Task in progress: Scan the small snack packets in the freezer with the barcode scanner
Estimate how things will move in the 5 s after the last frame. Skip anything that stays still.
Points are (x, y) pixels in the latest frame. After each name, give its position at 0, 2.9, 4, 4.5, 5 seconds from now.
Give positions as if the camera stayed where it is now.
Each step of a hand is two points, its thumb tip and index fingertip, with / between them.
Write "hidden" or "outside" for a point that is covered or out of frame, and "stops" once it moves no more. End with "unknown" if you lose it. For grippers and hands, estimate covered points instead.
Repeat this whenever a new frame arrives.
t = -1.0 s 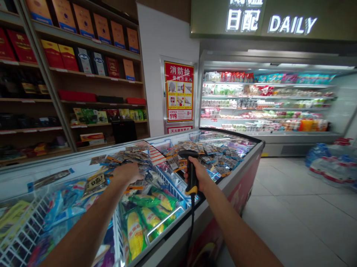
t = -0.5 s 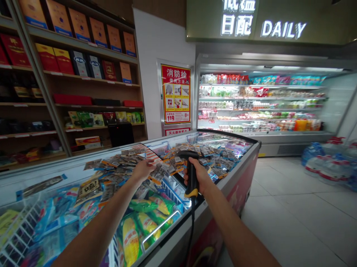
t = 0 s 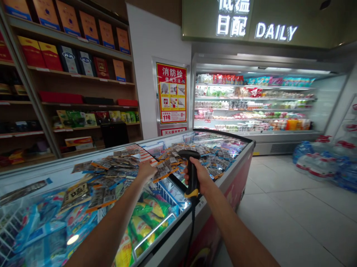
black and yellow barcode scanner: (192, 172) (201, 167) (186, 169) (186, 158) (190, 159)
right hand: (190, 158)/(186, 163) (200, 154)/(196, 160) (184, 156)/(181, 162) (185, 146)/(182, 152) (189, 147)/(186, 153)

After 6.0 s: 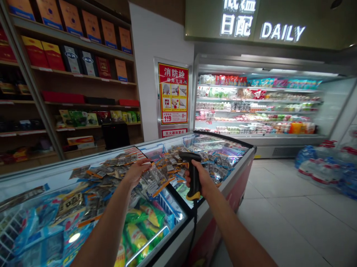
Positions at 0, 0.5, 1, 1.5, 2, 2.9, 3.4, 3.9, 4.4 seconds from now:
black and yellow barcode scanner: (193, 174) (192, 174) (193, 175) (190, 175) (204, 165) (200, 168) (189, 173) (189, 174) (195, 171)
clear snack packet with orange edges: (155, 179) (155, 189) (156, 181) (169, 163) (176, 156) hidden hidden hidden hidden
small silvery snack packet: hidden hidden hidden hidden hidden hidden hidden (145, 160) (161, 159)
left hand: (151, 165)/(152, 161) (144, 175)/(145, 170) (155, 187)/(151, 175) (167, 166)/(163, 158) (172, 159)/(168, 151) (145, 160)/(148, 156) (131, 174)/(123, 166) (144, 162)/(142, 156) (163, 165)/(159, 162)
right hand: (192, 161)/(188, 167) (191, 161)/(187, 168) (192, 162)/(187, 168) (189, 161)/(185, 168) (203, 153)/(199, 159) (199, 156)/(195, 162) (187, 160)/(184, 166) (188, 160)/(184, 167) (196, 157)/(190, 163)

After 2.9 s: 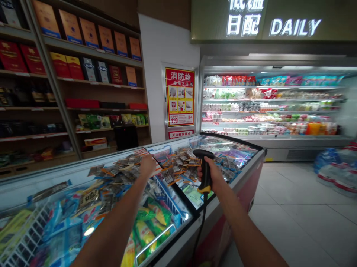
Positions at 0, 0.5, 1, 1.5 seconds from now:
black and yellow barcode scanner: (205, 169) (194, 173) (195, 175) (201, 171)
small silvery snack packet: hidden hidden (153, 160) (169, 159)
left hand: (154, 160)/(156, 156) (141, 173)/(133, 165) (153, 162)/(151, 156) (170, 165)/(166, 162)
right hand: (205, 157)/(201, 163) (193, 161)/(190, 166) (193, 161)/(189, 167) (201, 158)/(196, 164)

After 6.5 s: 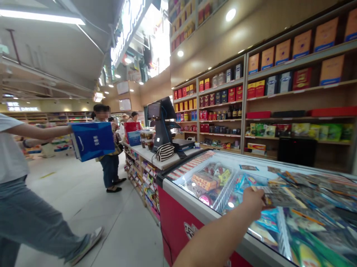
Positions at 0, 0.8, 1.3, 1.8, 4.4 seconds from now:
small clear snack packet with white label: (272, 197) (330, 191) outside outside hidden
left hand: (265, 189)/(264, 188) (342, 210)/(325, 196) outside outside outside

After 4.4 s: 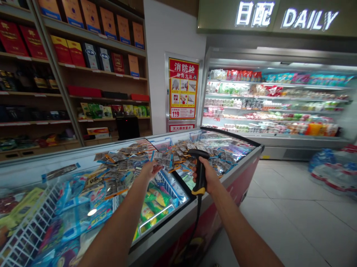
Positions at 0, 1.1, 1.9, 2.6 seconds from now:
black and yellow barcode scanner: (200, 171) (200, 165) (224, 161) (201, 166)
small blue-edged snack packet: (161, 159) (177, 156) hidden hidden
left hand: (159, 163)/(156, 160) (179, 164)/(175, 161) (202, 149)/(200, 146) unknown
right hand: (199, 157)/(195, 162) (202, 152)/(195, 158) (226, 151)/(221, 155) (201, 154)/(197, 159)

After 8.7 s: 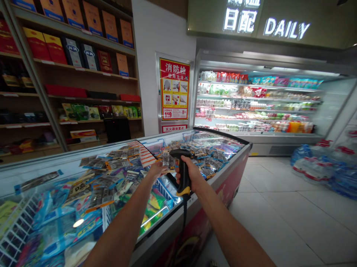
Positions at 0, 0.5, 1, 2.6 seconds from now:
black and yellow barcode scanner: (183, 171) (187, 171) (191, 169) (183, 173)
right hand: (182, 157)/(178, 164) (185, 156)/(181, 163) (190, 153)/(185, 161) (180, 160)/(178, 167)

